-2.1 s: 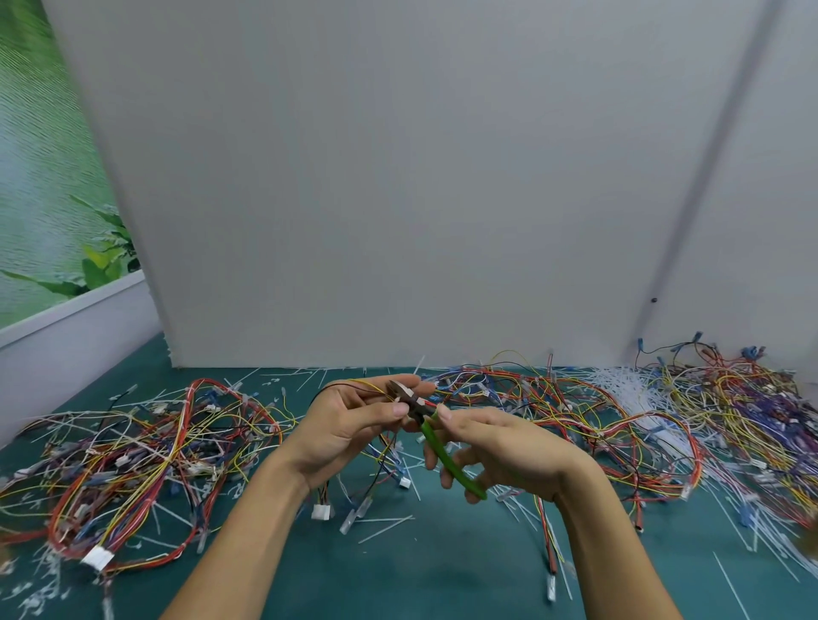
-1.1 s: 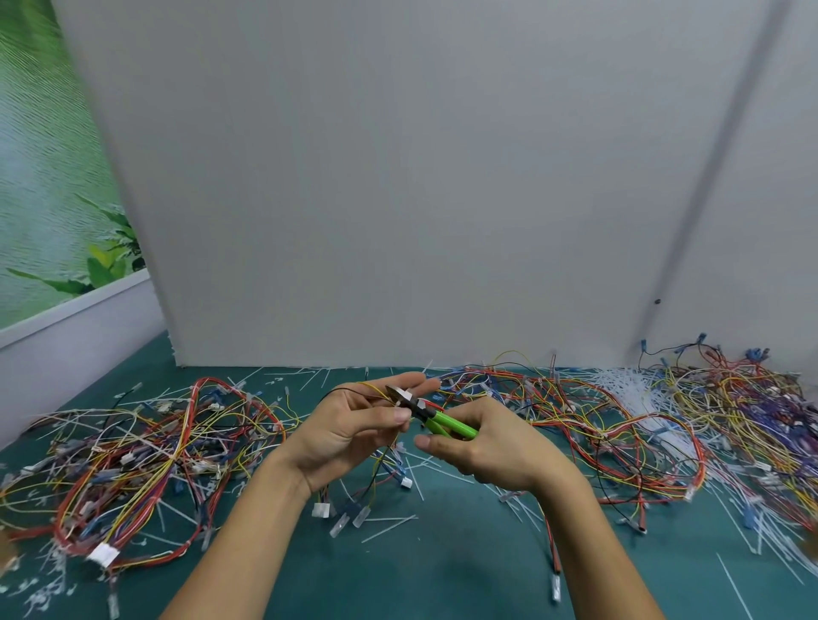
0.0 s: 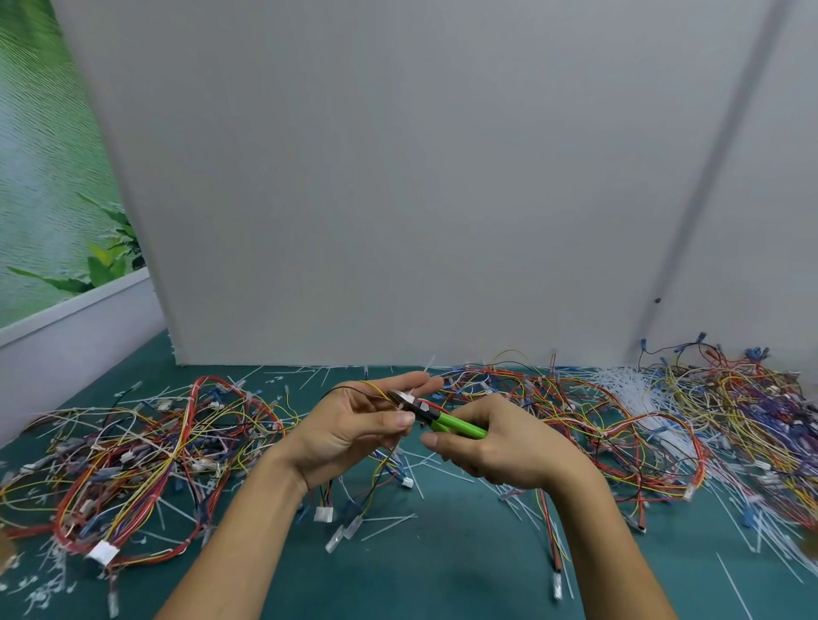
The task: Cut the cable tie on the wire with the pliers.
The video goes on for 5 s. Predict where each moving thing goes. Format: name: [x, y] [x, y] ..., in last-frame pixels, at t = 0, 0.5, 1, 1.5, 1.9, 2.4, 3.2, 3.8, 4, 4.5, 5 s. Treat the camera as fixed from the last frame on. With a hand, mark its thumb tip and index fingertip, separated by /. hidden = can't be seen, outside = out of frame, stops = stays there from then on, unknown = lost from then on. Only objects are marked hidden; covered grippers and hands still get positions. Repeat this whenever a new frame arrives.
left hand: [413, 422]/[432, 381] [413, 423]/[432, 381] [413, 422]/[431, 381] [413, 425]/[434, 385] [415, 424]/[436, 385] [418, 416]/[441, 390] [413, 406]/[428, 393] [412, 412]/[423, 419] [411, 407]/[416, 426] stops
right hand: [421, 437]/[456, 453] [423, 438]/[451, 455] [421, 435]/[454, 457] [419, 448]/[461, 461] [430, 455]/[444, 464] [420, 444]/[460, 451] [416, 428]/[437, 448] [429, 430]/[450, 455] [430, 434]/[449, 452] [428, 437]/[461, 452] [430, 447]/[451, 464]

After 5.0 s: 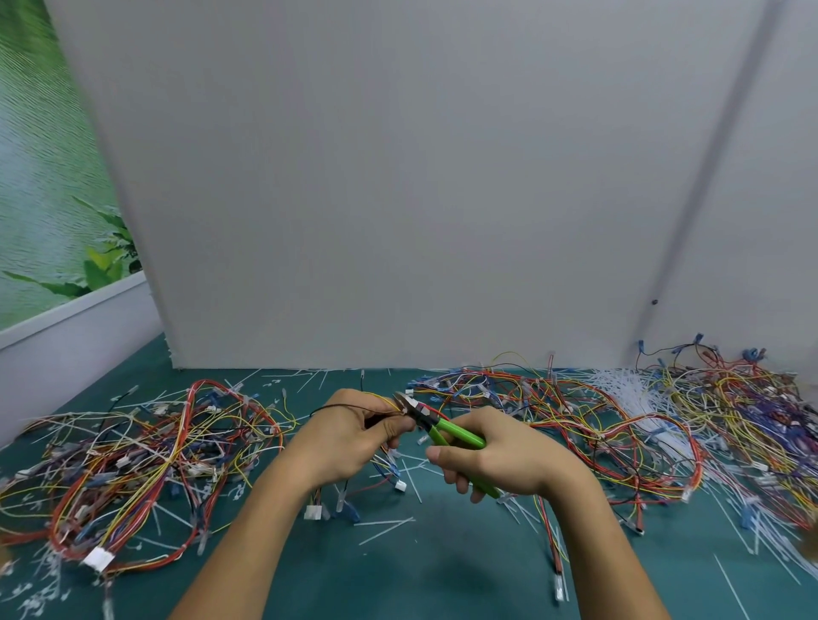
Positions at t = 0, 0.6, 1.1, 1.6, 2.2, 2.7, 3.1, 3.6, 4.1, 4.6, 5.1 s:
green-handled cutting pliers: [438, 430] [438, 426] [441, 430] [442, 422] [443, 424] [445, 419] [448, 423] [448, 419] [450, 420] [451, 413] [514, 377]
left hand: [411, 417]/[412, 429] [410, 414]/[409, 430] [415, 410]/[417, 431] [415, 408]/[419, 426] [413, 408]/[408, 430] [413, 407]/[417, 423] [415, 409]/[417, 424] [413, 407]/[416, 422] [411, 406]/[412, 420] [409, 402]/[416, 408] [405, 399]/[408, 414]
right hand: [427, 451]/[448, 467] [423, 444]/[448, 464] [435, 446]/[445, 462] [422, 438]/[456, 461] [434, 441]/[447, 459] [426, 433]/[453, 461] [439, 440]/[453, 458] [428, 436]/[453, 462] [437, 434]/[456, 456] [437, 424]/[457, 448] [497, 397]/[502, 410]

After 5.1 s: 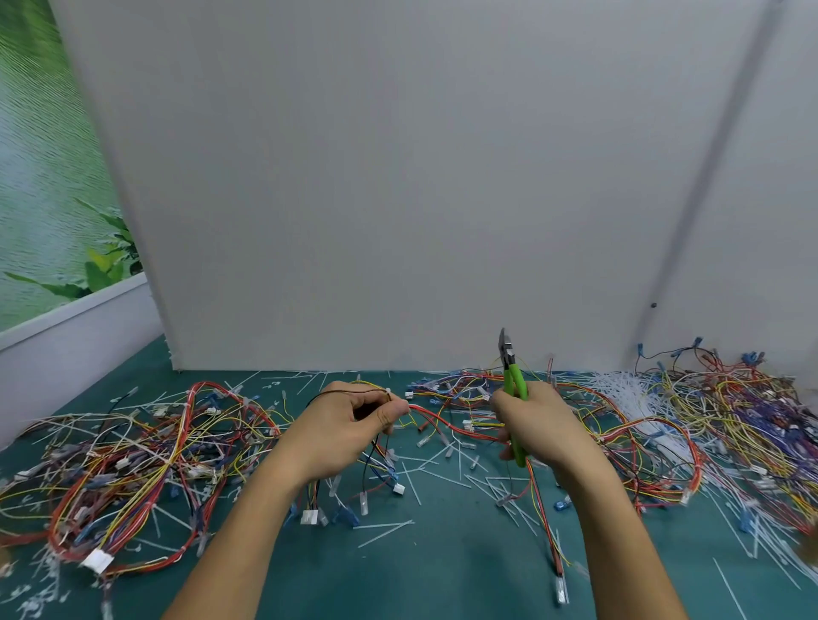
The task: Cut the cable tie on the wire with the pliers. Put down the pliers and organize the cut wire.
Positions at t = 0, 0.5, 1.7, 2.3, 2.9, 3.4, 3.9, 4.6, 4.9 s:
green-handled cutting pliers: [514, 380] [452, 472] [390, 566] [400, 559] stops
multicolored wire harness: [390, 415] [386, 419] [363, 419] [401, 438] [477, 365] [478, 370] [474, 379] [440, 376] [435, 378]
left hand: [405, 401]/[408, 416] [395, 386]/[394, 428] [347, 367]/[338, 401] [395, 392]/[373, 441] [354, 341]/[356, 392] [399, 393]/[406, 417] [427, 415]/[425, 432] [451, 416]/[447, 416] [449, 414]/[446, 423]
right hand: [497, 400]/[502, 413] [462, 488]/[459, 487] [400, 606]/[400, 554] [389, 463]/[411, 428] [466, 374]/[503, 339] [503, 356]/[478, 331] [495, 352]/[462, 324] [439, 381]/[449, 325] [434, 387]/[445, 325]

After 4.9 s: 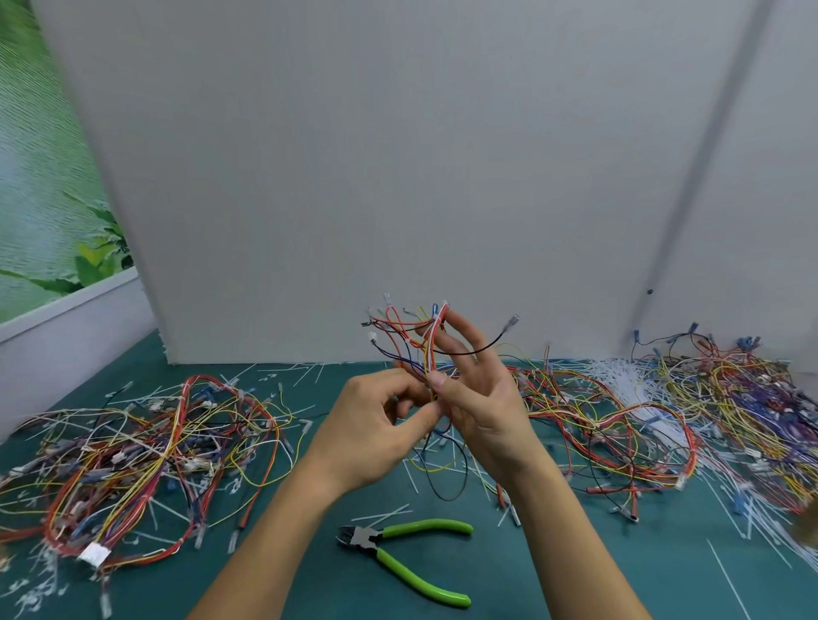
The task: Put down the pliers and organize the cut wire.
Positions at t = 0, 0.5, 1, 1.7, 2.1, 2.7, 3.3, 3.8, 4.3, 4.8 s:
multicolored wire harness: [429, 367] [426, 370] [422, 375] [420, 363] [424, 370] [424, 366] [435, 378] [428, 358] [431, 347] [430, 347]
left hand: [444, 403]/[441, 412] [413, 372]/[413, 386] [411, 363]/[397, 382] [405, 354]/[416, 354] [412, 366]/[421, 362] [416, 371]/[425, 367] [427, 384]/[425, 391] [400, 358]/[412, 356] [423, 372]/[429, 351] [399, 369]/[397, 361]
right hand: [428, 376]/[439, 314] [434, 374]/[433, 317] [432, 375]/[428, 324] [427, 379]/[417, 346] [446, 342]/[421, 344] [447, 350]/[424, 359] [455, 348]/[438, 353] [449, 349]/[442, 337] [430, 361]/[428, 339] [515, 322]/[510, 294]

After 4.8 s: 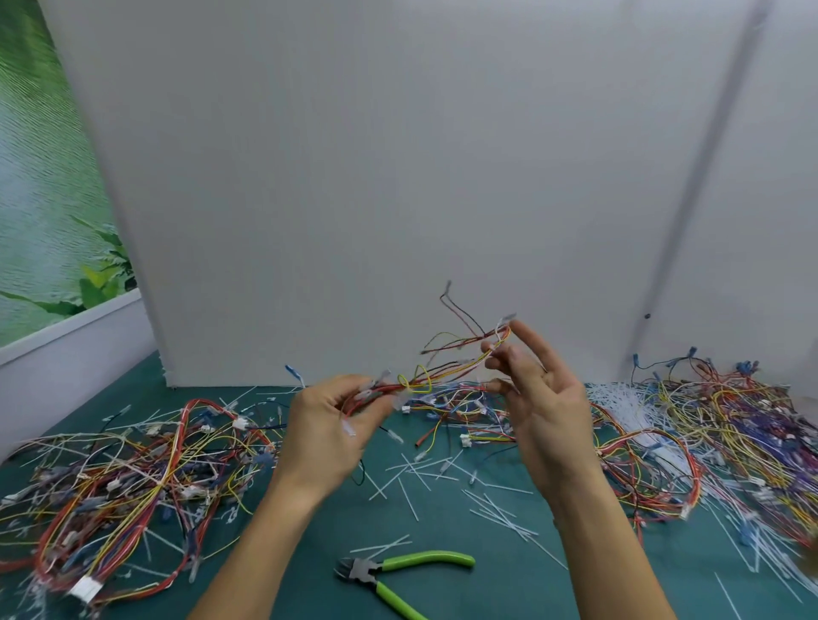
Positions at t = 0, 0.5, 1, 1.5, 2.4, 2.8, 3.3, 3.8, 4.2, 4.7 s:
multicolored wire harness: [432, 375] [435, 381] [424, 380] [417, 382] [390, 441] [396, 395] [382, 381] [418, 389] [410, 386] [406, 379]
left hand: [401, 396]/[399, 388] [389, 394]/[387, 386] [372, 378]/[371, 386] [410, 384]/[388, 387] [420, 419]/[405, 439] [376, 365]/[382, 379] [364, 358]/[373, 367] [417, 401]/[419, 401] [425, 413]/[422, 404] [419, 413]/[416, 402]
right hand: [516, 351]/[510, 322] [492, 359]/[506, 321] [461, 378]/[467, 375] [413, 422]/[397, 410] [379, 508]/[364, 506] [467, 407]/[473, 409] [545, 429]/[555, 431] [455, 370]/[446, 362] [448, 388]/[451, 358] [472, 360]/[450, 351]

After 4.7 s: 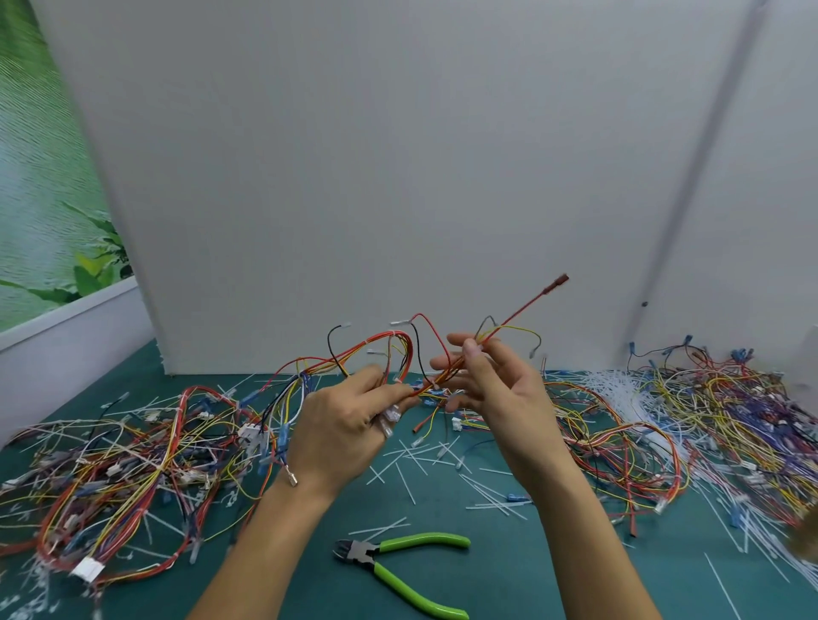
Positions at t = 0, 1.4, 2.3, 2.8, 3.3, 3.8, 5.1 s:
multicolored wire harness: [403, 364] [432, 355] [413, 388] [397, 382] [395, 393] [392, 353] [398, 411]
left hand: [416, 398]/[413, 387] [470, 470]/[458, 432] [345, 350]/[343, 364] [361, 362]/[367, 338] [362, 366]/[364, 339] [308, 338]/[329, 341] [337, 360]/[351, 370]
right hand: [468, 345]/[447, 337] [563, 329]/[508, 313] [523, 344]/[509, 373] [517, 362]/[508, 349] [495, 371]/[485, 365] [513, 358]/[504, 348] [558, 347]/[549, 365]

